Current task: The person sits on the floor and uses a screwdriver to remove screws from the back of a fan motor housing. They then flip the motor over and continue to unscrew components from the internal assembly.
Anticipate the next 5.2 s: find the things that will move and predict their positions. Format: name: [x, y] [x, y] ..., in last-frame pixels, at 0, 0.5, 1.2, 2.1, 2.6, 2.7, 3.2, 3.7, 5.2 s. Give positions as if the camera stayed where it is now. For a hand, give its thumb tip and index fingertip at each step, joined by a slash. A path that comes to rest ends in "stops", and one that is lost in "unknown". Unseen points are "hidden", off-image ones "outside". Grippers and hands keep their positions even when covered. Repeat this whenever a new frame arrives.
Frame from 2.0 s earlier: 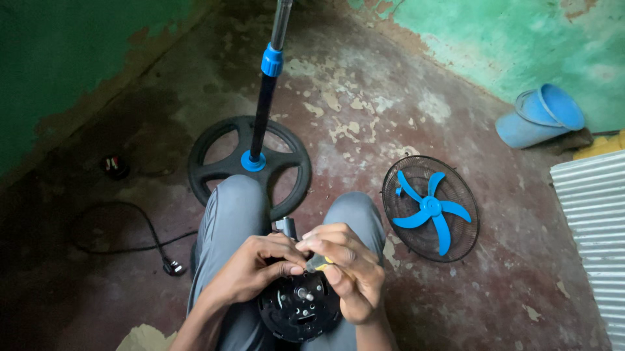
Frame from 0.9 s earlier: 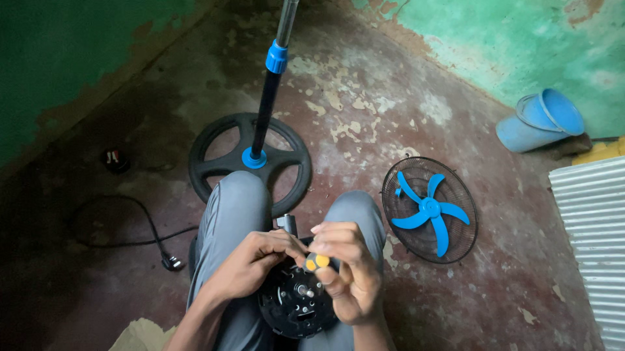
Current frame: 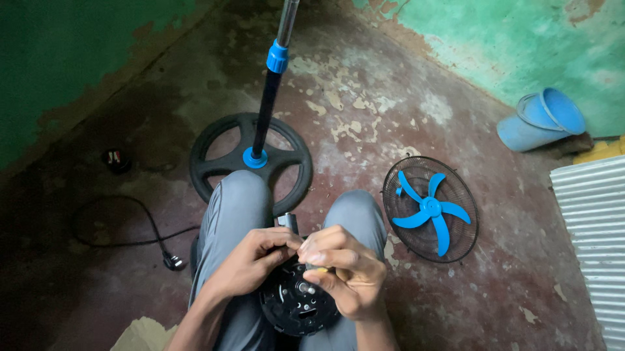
grey and yellow screwdriver: [316, 266] [323, 261] [323, 255] [318, 250] [319, 254] [321, 256] [320, 254] [321, 251] [315, 257]
left hand: [291, 256]/[305, 254] [298, 264]/[304, 259] [296, 271]/[305, 261] [301, 269]/[302, 259] [304, 267]/[303, 262] [302, 267]/[304, 263] [301, 267]/[303, 264] [303, 275]/[306, 266] [304, 270]/[304, 263]
right hand: [308, 276]/[312, 260] [305, 271]/[321, 247] [305, 257]/[319, 244] [308, 255]/[313, 235] [317, 260]/[313, 233] [309, 263]/[317, 240] [307, 263]/[313, 237] [305, 257]/[316, 235] [320, 261]/[315, 241]

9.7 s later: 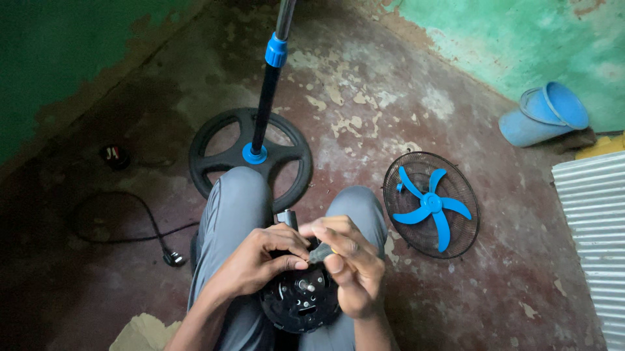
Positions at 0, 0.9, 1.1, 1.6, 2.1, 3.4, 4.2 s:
right hand: [332, 261]/[317, 232] [314, 258]/[319, 232] [309, 261]/[318, 232] [307, 259]/[320, 234] [316, 264]/[314, 233] [321, 251]/[314, 231] [321, 251]/[315, 229]

